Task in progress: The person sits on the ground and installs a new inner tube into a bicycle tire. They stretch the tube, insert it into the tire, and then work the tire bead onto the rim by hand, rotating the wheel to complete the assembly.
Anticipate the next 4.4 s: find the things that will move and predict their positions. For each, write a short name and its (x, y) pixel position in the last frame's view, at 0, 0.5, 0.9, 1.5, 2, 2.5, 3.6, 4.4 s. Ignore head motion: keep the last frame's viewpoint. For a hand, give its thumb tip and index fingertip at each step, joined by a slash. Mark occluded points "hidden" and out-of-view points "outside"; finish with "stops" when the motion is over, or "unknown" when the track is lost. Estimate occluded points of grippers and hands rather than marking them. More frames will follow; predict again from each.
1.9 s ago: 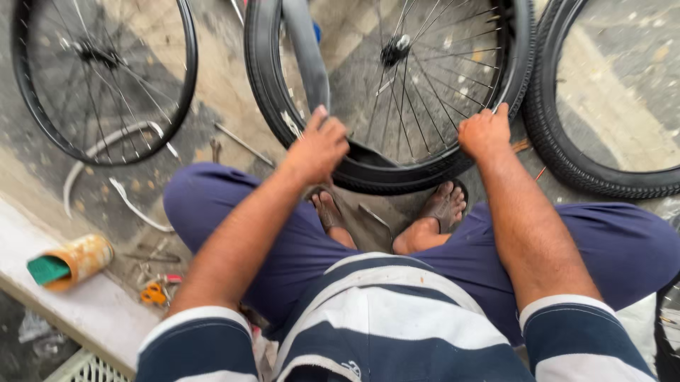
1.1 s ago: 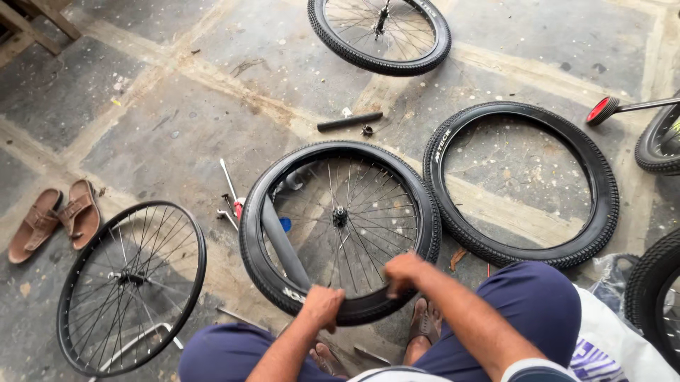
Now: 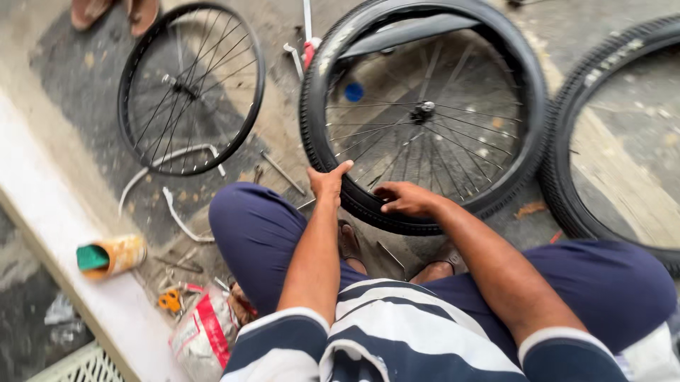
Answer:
spoked bicycle wheel with black tire and loose inner tube: (423, 112) (433, 108) (454, 92) (595, 105) (592, 109) (591, 108) (610, 115) (593, 113)
left hand: (349, 165)/(318, 165) (349, 166)/(330, 158) (370, 103)/(334, 69) (499, 72)/outside (492, 72)/outside (494, 96)/(516, 20) (572, 93)/(571, 31) (546, 69)/outside
right hand: (383, 211)/(373, 192) (426, 150)/(450, 132) (449, 117)/(448, 123) (421, 160)/(406, 90) (454, 158)/(424, 83) (604, 71)/(617, 37) outside (486, 117)/(492, 98)

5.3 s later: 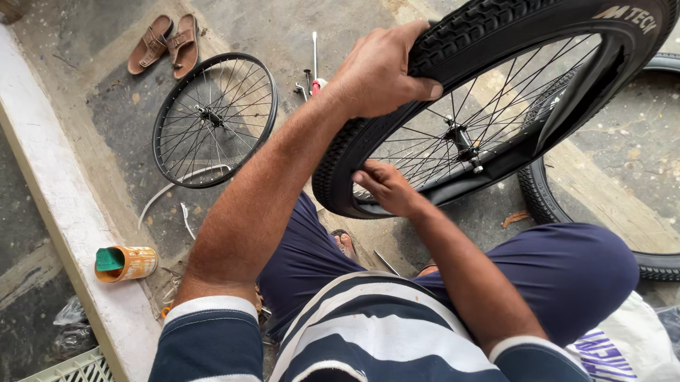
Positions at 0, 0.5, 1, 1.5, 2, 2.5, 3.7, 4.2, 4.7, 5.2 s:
left hand: (429, 91)/(427, 47) (488, 94)/outside (406, 84)/(408, 14) (410, 95)/(417, 29) (428, 122)/(440, 57) (395, 144)/(400, 35) (391, 124)/(412, 61) (435, 98)/(454, 25) (375, 110)/(366, 59) (382, 118)/(371, 73)
right hand: (354, 175)/(345, 169) (366, 153)/(362, 151) (380, 142)/(378, 109) (356, 146)/(355, 141) (363, 140)/(362, 127) (470, 96)/(457, 78) (340, 161)/(338, 139) (350, 148)/(348, 147) (364, 146)/(385, 118) (356, 181)/(335, 147)

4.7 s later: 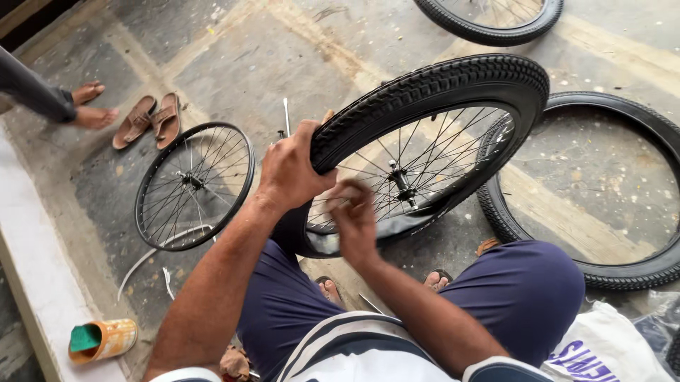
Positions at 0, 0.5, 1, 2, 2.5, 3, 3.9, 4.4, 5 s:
spoked bicycle wheel with black tire and loose inner tube: (406, 170) (411, 172) (410, 173) (406, 178) (395, 183) (384, 186) (382, 182) (398, 178) (400, 175)
left hand: (333, 169)/(319, 129) (340, 175)/(325, 139) (342, 178)/(330, 143) (347, 194)/(324, 141) (335, 205)/(310, 146) (316, 213)/(275, 163) (305, 205)/(283, 162) (316, 211)/(305, 164) (353, 180)/(321, 153)
right hand: (328, 201)/(345, 174) (327, 232)/(306, 203) (325, 220)/(328, 195) (362, 195)/(384, 169) (310, 239)/(301, 226) (326, 269)/(314, 226) (316, 270)/(288, 233) (313, 227)/(311, 218) (315, 216)/(311, 202)

